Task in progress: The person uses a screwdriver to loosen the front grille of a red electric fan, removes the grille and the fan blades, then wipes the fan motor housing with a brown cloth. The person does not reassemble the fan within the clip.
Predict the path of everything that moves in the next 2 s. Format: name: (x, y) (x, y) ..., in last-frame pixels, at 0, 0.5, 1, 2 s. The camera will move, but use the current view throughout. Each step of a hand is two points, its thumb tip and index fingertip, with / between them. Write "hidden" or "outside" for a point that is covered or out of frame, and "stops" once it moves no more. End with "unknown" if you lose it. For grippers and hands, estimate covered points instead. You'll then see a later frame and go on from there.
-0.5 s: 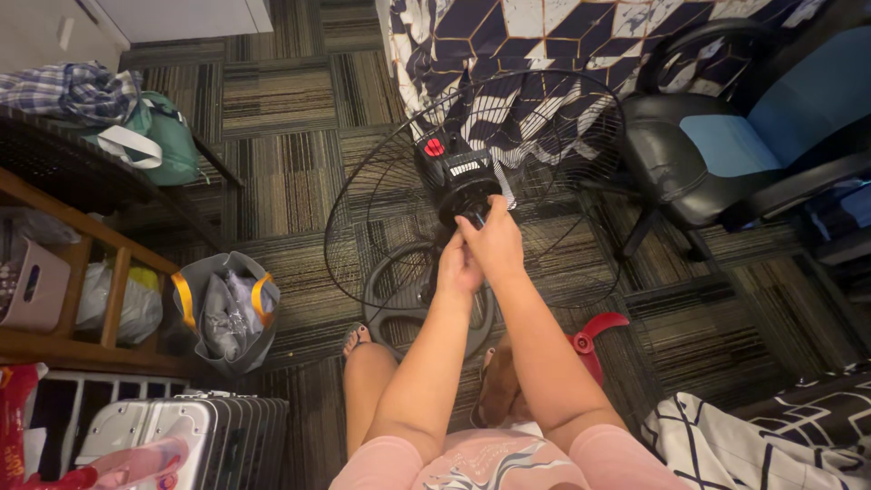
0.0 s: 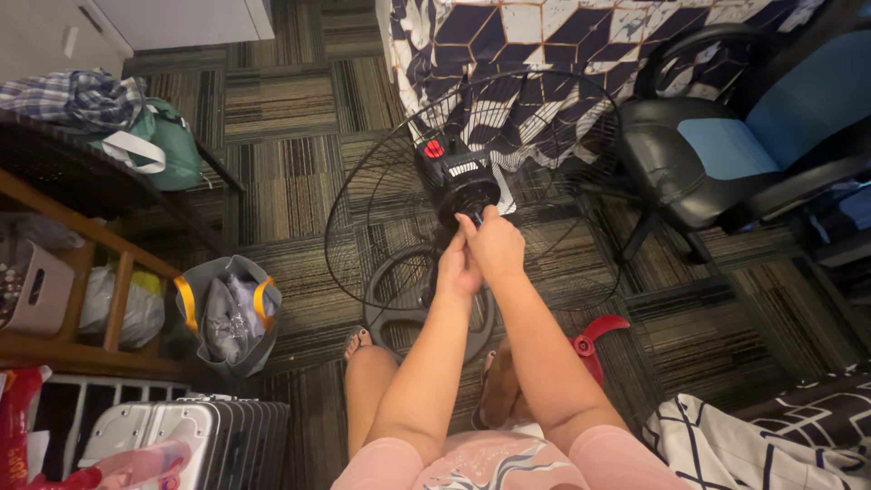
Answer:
right hand: (458, 217)/(490, 221) (458, 216)/(484, 200) (460, 207)/(492, 202) (459, 216)/(483, 205)

